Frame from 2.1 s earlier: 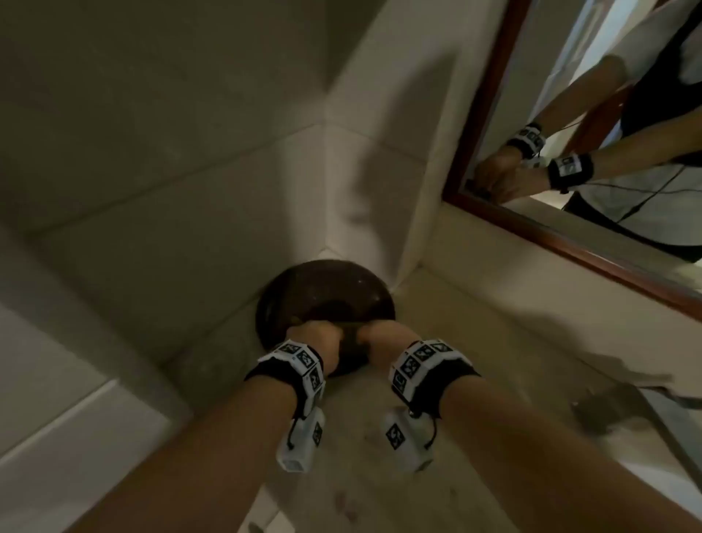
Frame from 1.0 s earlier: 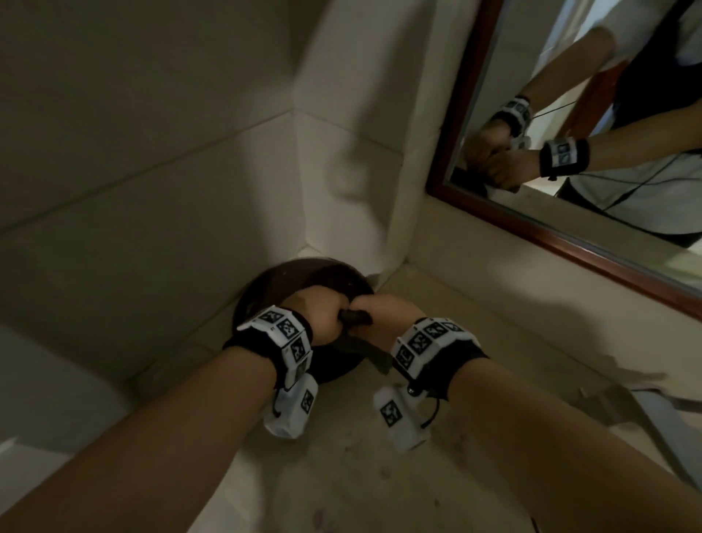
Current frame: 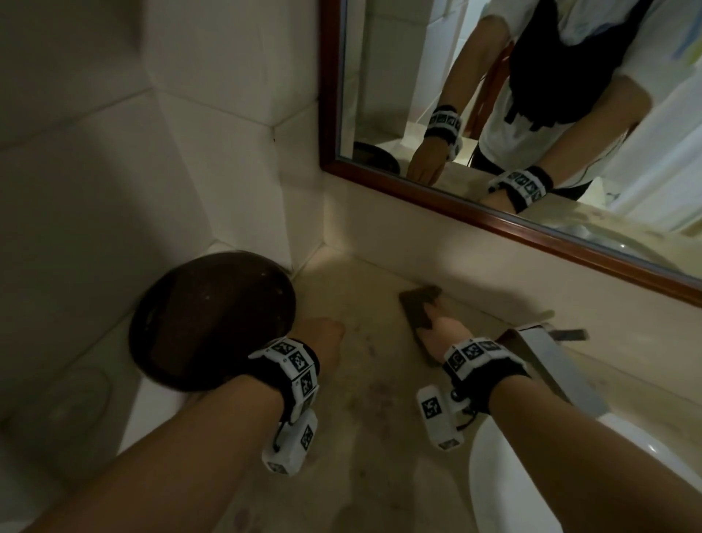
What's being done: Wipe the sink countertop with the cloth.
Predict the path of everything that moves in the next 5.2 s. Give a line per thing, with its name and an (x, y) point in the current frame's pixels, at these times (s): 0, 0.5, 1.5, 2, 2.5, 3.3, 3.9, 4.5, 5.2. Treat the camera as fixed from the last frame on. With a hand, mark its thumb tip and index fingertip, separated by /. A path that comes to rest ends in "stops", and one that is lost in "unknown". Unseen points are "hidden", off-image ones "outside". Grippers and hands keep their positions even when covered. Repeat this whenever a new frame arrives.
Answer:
dark brown cloth: (419, 310) (398, 300) (432, 303) (355, 285) (349, 328) (346, 267) (336, 322) (401, 315) (419, 314)
left hand: (333, 344)/(336, 331) (312, 357)/(304, 348) (308, 361)/(304, 347) (313, 357)/(306, 342) (312, 355)/(310, 349) (300, 365)/(296, 368) (300, 369)/(297, 374) (322, 349)/(321, 340) (319, 363)/(313, 333)
right hand: (422, 326)/(429, 303) (396, 322)/(398, 294) (434, 312)/(436, 298) (356, 306)/(350, 279) (373, 320)/(355, 314) (342, 286)/(341, 262) (331, 351)/(299, 336) (410, 306)/(397, 298) (424, 335)/(422, 307)

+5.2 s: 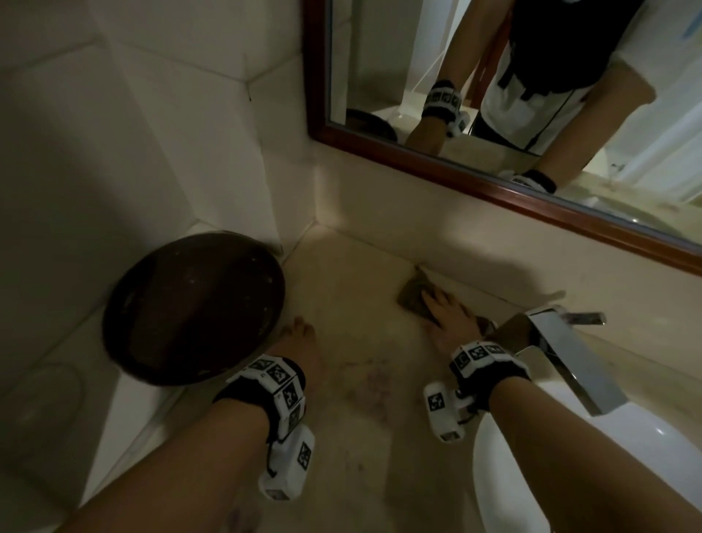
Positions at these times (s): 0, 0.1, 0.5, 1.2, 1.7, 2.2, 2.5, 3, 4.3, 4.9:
dark brown cloth: (419, 297) (412, 311) (369, 392) (412, 313) (360, 378) (423, 331) (432, 297) (389, 318) (350, 396) (411, 322)
left hand: (313, 352)/(306, 319) (314, 355)/(306, 320) (315, 354)/(301, 324) (317, 362)/(313, 327) (337, 392)/(357, 377) (333, 365)/(337, 314) (315, 369)/(313, 329) (298, 366)/(304, 331) (299, 383)/(312, 348) (264, 385)/(278, 346)
right hand: (425, 319)/(423, 290) (421, 332)/(415, 301) (397, 391)/(367, 376) (414, 342)/(415, 306) (360, 410)/(334, 379) (433, 332)/(422, 318) (430, 312)/(438, 288) (378, 344)/(381, 307) (358, 424)/(331, 387) (418, 317)/(405, 304)

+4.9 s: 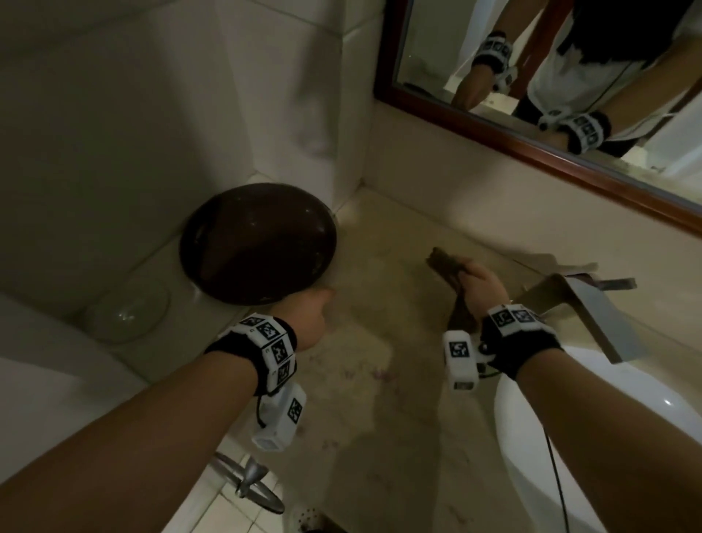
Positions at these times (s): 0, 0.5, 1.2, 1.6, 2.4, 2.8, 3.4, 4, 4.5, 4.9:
dark brown cloth: (452, 275) (355, 281) (356, 299) (369, 253) (336, 304) (304, 322) (379, 282) (350, 304) (314, 357) (332, 302)
left hand: (321, 311)/(332, 283) (290, 324)/(299, 297) (275, 328)/(268, 326) (263, 336)/(264, 326) (252, 339)/(255, 320) (237, 344)/(242, 338) (238, 347)/(245, 331) (231, 355)/(239, 336) (226, 360)/(238, 339) (201, 374)/(218, 351)
right hand: (460, 270)/(448, 258) (359, 303)/(340, 279) (371, 293)/(359, 291) (356, 272)/(358, 248) (291, 331)/(286, 293) (295, 351)/(260, 328) (386, 273)/(372, 258) (349, 326)/(326, 294) (324, 382)/(290, 369) (340, 321)/(325, 293)

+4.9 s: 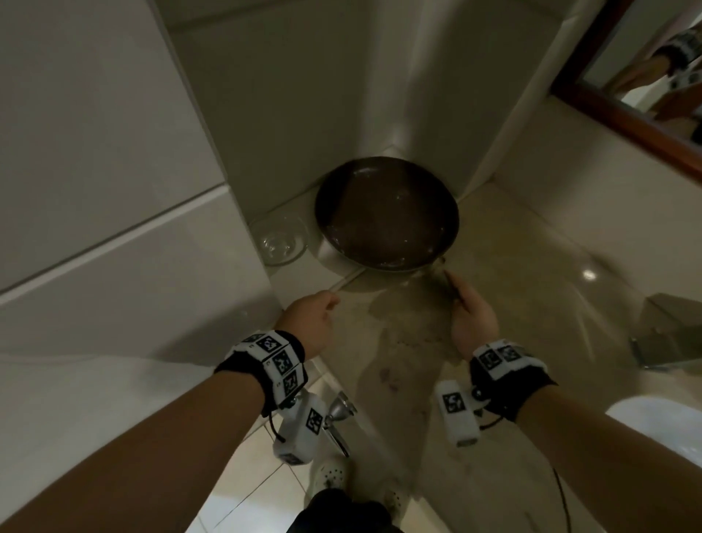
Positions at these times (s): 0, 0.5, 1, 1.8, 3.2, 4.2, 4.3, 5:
dark brown cloth: (450, 284) (380, 302) (378, 345) (416, 340) (468, 365) (503, 398) (501, 389) (507, 373)
left hand: (323, 312)/(337, 296) (318, 312)/(335, 292) (329, 325)/(350, 306) (408, 372)/(419, 330) (370, 341)/(390, 319) (377, 341)/(389, 319) (385, 340)/(390, 322) (414, 376)/(418, 336)
right hand: (454, 304)/(444, 274) (366, 331)/(336, 293) (387, 368)/(363, 379) (457, 351)/(467, 353) (464, 399)/(468, 351) (499, 436)/(501, 383) (506, 424)/(503, 373) (480, 411)/(503, 362)

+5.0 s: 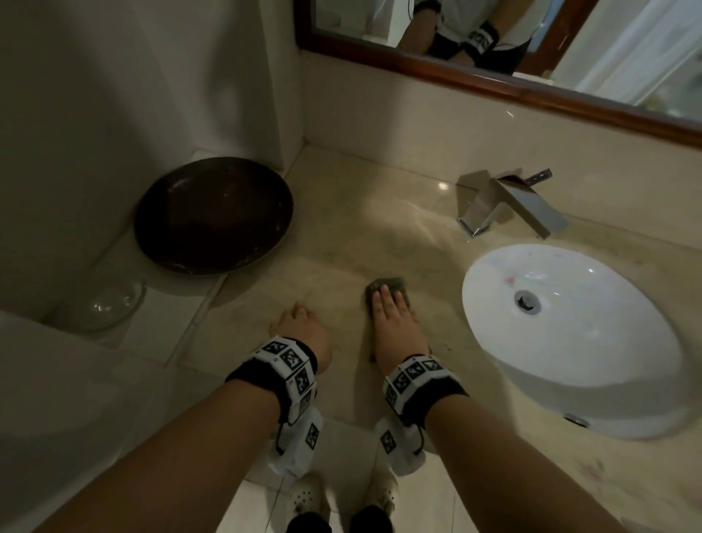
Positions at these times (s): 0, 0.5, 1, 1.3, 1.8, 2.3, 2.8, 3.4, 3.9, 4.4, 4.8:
dark brown cloth: (385, 295) (447, 301) (421, 300) (470, 309) (394, 279) (421, 279) (479, 320) (407, 256) (368, 262) (453, 298) (421, 257)
left hand: (315, 342)/(305, 307) (320, 335)/(307, 307) (365, 344)/(367, 308) (361, 344)/(366, 308) (355, 326)/(349, 291) (345, 324)/(341, 291) (363, 324)/(368, 290) (369, 312)/(370, 281) (345, 296)/(341, 287) (358, 313)/(357, 298) (348, 310)/(348, 297)
right hand: (381, 336)/(378, 288) (458, 318)/(449, 285) (421, 341)/(415, 296) (460, 348)/(466, 298) (416, 298)/(411, 256) (406, 322)/(398, 276) (477, 311)/(493, 303) (396, 288)/(409, 244) (385, 274)/(360, 250) (468, 321)/(449, 286) (429, 268)/(419, 242)

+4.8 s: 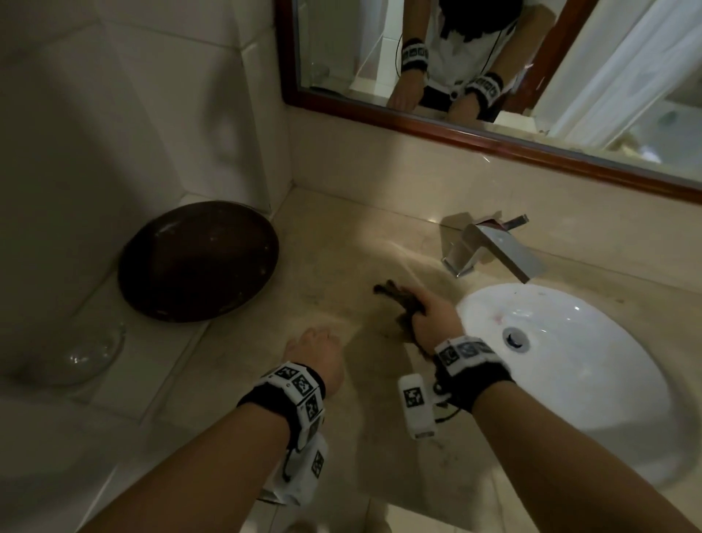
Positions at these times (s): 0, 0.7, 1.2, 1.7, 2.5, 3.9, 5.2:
dark brown cloth: (404, 302) (415, 291) (464, 328) (414, 288) (479, 338) (458, 396) (495, 381)
left hand: (332, 357)/(332, 343) (337, 353)/(337, 327) (366, 355)/(367, 324) (367, 355)/(373, 331) (394, 369)/(397, 333) (375, 432)/(387, 390) (323, 413)/(329, 366)
right hand: (412, 314)/(402, 287) (390, 322)/(402, 283) (463, 334)/(474, 315) (402, 321)/(400, 286) (493, 352)/(473, 325) (471, 469)/(452, 400) (505, 386)/(504, 374)

